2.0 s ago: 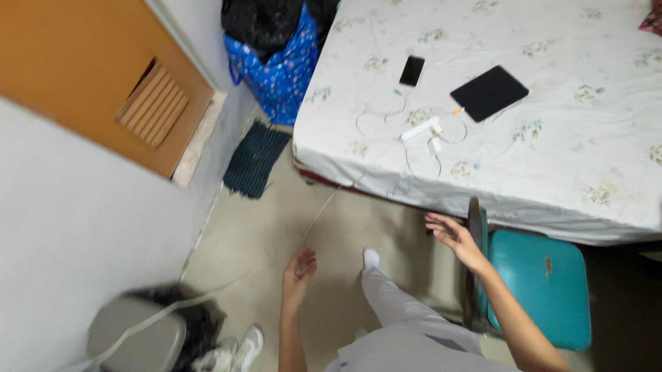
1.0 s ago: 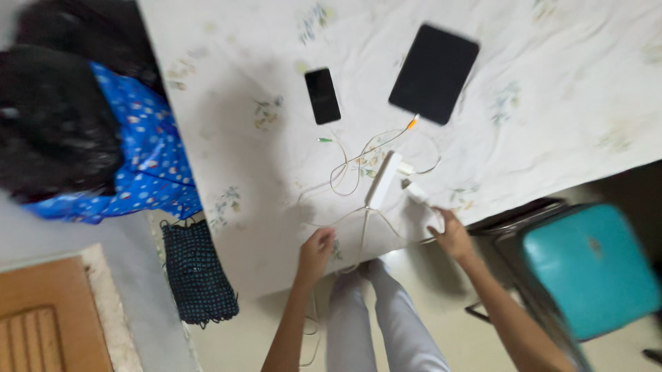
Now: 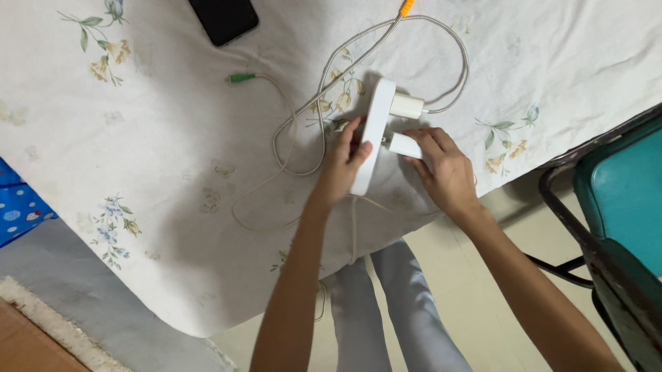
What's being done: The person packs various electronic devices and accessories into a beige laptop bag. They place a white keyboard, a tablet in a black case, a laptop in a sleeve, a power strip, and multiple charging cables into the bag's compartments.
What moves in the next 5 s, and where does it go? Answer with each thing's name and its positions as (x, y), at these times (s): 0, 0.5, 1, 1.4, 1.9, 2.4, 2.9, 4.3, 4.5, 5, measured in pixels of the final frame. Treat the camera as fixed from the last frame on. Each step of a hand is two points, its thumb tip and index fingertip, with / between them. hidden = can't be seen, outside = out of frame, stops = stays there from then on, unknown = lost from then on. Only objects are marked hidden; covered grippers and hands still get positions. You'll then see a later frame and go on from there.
white power strip: (373, 134) (366, 132) (371, 134) (372, 131) (391, 121) (396, 127) (388, 136) stops
white charger adapter: (405, 146) (401, 145) (392, 145) (390, 142) (401, 147) (411, 148) (399, 152) (419, 139) stops
charging cable with green tip: (264, 181) (264, 181) (264, 181) (264, 181) (264, 181) (264, 181) (269, 145) (216, 260) (198, 282) hidden
black smartphone: (223, 18) (223, 18) (223, 18) (223, 18) (223, 18) (223, 18) (223, 18) (244, 31) (302, 151) hidden
left hand: (369, 142)/(360, 119) (358, 135)/(361, 122) (362, 138)/(362, 122) (363, 137)/(363, 121) (385, 147)/(371, 116) (382, 151)/(372, 123) (270, 159)/(269, 154) (143, 245)/(179, 236) (141, 256)/(169, 235) unknown
right hand: (407, 159)/(408, 132) (405, 159)/(404, 131) (397, 161)/(394, 133) (397, 158)/(394, 128) (402, 155)/(400, 132) (406, 162)/(404, 135) (364, 162)/(355, 143) (269, 28)/(264, 21) (335, 135)/(317, 88) unknown

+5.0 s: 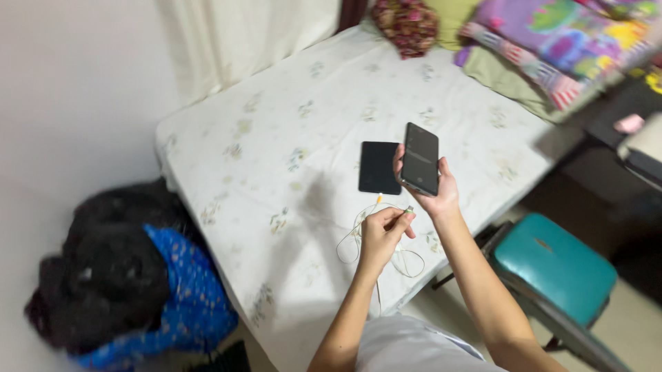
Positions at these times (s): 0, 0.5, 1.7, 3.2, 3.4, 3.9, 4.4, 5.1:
charging cable with green tip: (398, 248) (431, 256) (419, 245) (343, 261) (331, 265) (354, 252) stops
black smartphone: (420, 159) (459, 178) (452, 171) (338, 217) (318, 223) (317, 226) (340, 227) hidden
left hand: (410, 217)/(411, 223) (441, 220)/(440, 228) (427, 213)/(429, 215) (333, 243)/(332, 235) (319, 246)/(318, 239) (318, 238)/(316, 236) (418, 284)/(424, 267) (568, 336)/(575, 317)
right hand: (442, 159)/(407, 144) (484, 177)/(443, 156) (483, 170)/(430, 163) (478, 316)/(457, 316) (475, 324)/(455, 325) unknown

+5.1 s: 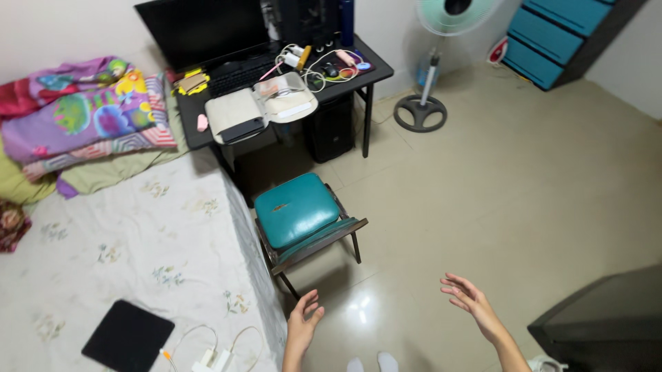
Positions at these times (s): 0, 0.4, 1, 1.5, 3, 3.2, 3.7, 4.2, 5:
pink cylindrical device: (345, 58) (345, 58) (345, 58) (345, 58) (345, 58) (345, 58) (345, 58) (358, 55) (358, 39)
cream USB charging cable: (329, 79) (329, 79) (329, 79) (329, 79) (329, 79) (329, 79) (329, 79) (352, 73) (349, 52)
left hand: (322, 309)/(314, 291) (333, 276)/(329, 262) (359, 188)/(353, 178) (371, 137)/(363, 129) (322, 53)/(316, 51) (319, 55)/(315, 52) (318, 54)/(315, 52) (316, 54)/(313, 53) (313, 49)/(311, 49)
right hand: (454, 288)/(446, 276) (448, 266)/(442, 259) (457, 190)/(452, 188) (449, 115)/(443, 116) (370, 45)/(366, 44) (371, 50)/(368, 49) (369, 57)/(368, 58) (357, 50)/(354, 60) (358, 35)/(352, 42)

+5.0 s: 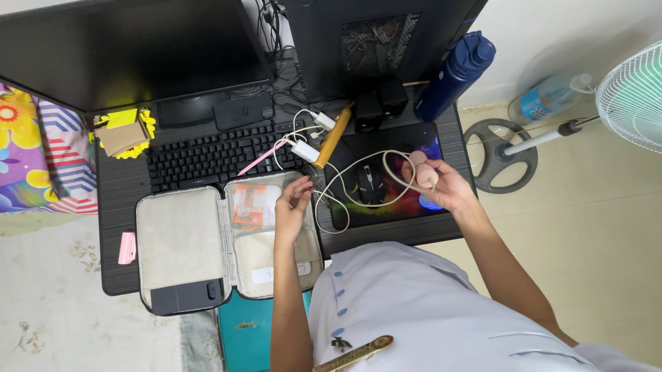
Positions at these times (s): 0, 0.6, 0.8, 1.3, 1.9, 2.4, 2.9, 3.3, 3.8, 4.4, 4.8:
pink cylindrical device: (422, 170) (444, 153) (440, 156) (437, 163) (436, 151) (443, 132) (460, 139) (425, 170) (409, 174) (397, 193) (397, 193)
cream USB charging cable: (388, 202) (416, 217) (422, 216) (435, 208) (428, 212) (384, 183) (424, 224) (359, 208) (334, 214) (334, 214) (322, 189)
left hand: (309, 192)/(307, 178) (420, 187)/(423, 187) (437, 191)/(438, 197) (444, 183)/(453, 191) (441, 170)/(452, 188) (445, 176)/(452, 186) (442, 191)/(449, 206) (359, 179)/(371, 184) (328, 190)/(340, 194) (322, 195)/(334, 197) (244, 196)/(251, 192)
right hand: (429, 161)/(410, 159) (449, 142)/(433, 146) (458, 139)/(425, 143) (439, 143)/(419, 141) (445, 131)/(418, 139) (459, 113)/(437, 119) (473, 121)/(452, 122) (416, 166)/(418, 165) (400, 193)/(418, 171) (372, 175)/(374, 155) (361, 208)/(366, 216)

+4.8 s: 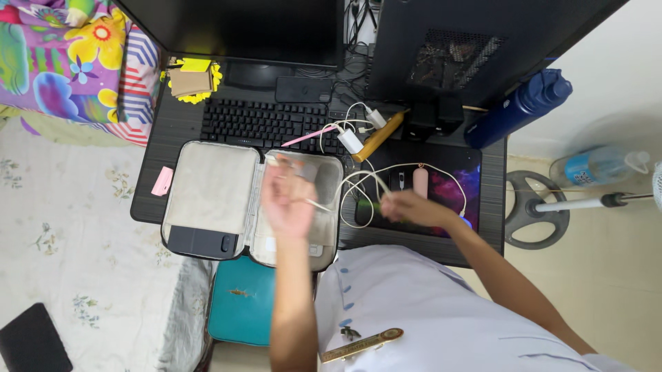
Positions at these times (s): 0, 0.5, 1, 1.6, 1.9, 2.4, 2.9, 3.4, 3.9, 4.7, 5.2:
cream USB charging cable: (350, 180) (386, 81) (365, 34) (369, 43) (381, 56) (383, 62) (367, 77) (403, 149) (405, 143) (407, 152) (413, 113)
left hand: (276, 170)/(285, 167) (389, 175)/(388, 155) (389, 40)/(409, 46) outside (333, 5)/(356, 13) (325, 23)/(346, 30) (279, 47)/(305, 56) (356, 98)/(369, 115) (348, 87)/(369, 102) (400, 111)/(390, 112) (399, 64)/(397, 83)
right hand: (384, 207)/(387, 216) (419, 128)/(407, 149) (382, 138)/(377, 98) (382, 130)/(376, 133) (402, 113)/(395, 113) (420, 108)/(410, 108) (488, 82)/(474, 80) (487, 120)/(473, 131) (465, 124)/(447, 137) (421, 146)/(415, 111) (435, 146)/(428, 168)

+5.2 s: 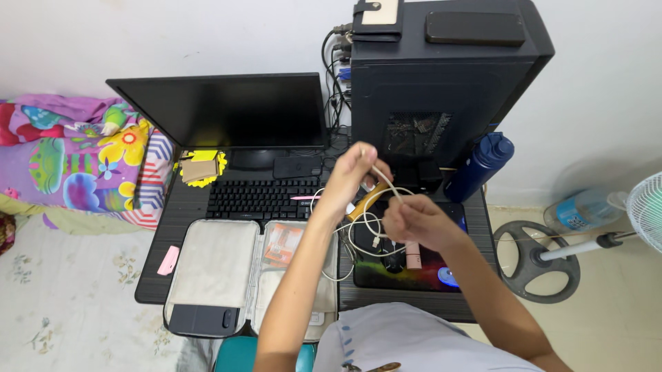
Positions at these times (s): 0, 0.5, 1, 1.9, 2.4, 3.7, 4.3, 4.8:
cream USB charging cable: (387, 186) (410, 194) (439, 214) (430, 197) (443, 193) (412, 221) (399, 288) (393, 294)
left hand: (373, 152)/(374, 165) (408, 206)/(409, 206) (418, 232)/(421, 228) (396, 225)/(401, 222) (400, 235)/(408, 235) (391, 244)/(393, 231) (383, 292)/(396, 285) (381, 286)/(385, 283)
right hand: (406, 210)/(405, 228) (424, 185)/(394, 174) (456, 167)/(448, 190) (469, 163)/(470, 188) (462, 162)/(433, 167) (424, 199)/(401, 206) (418, 272)/(437, 286) (394, 298)/(417, 310)

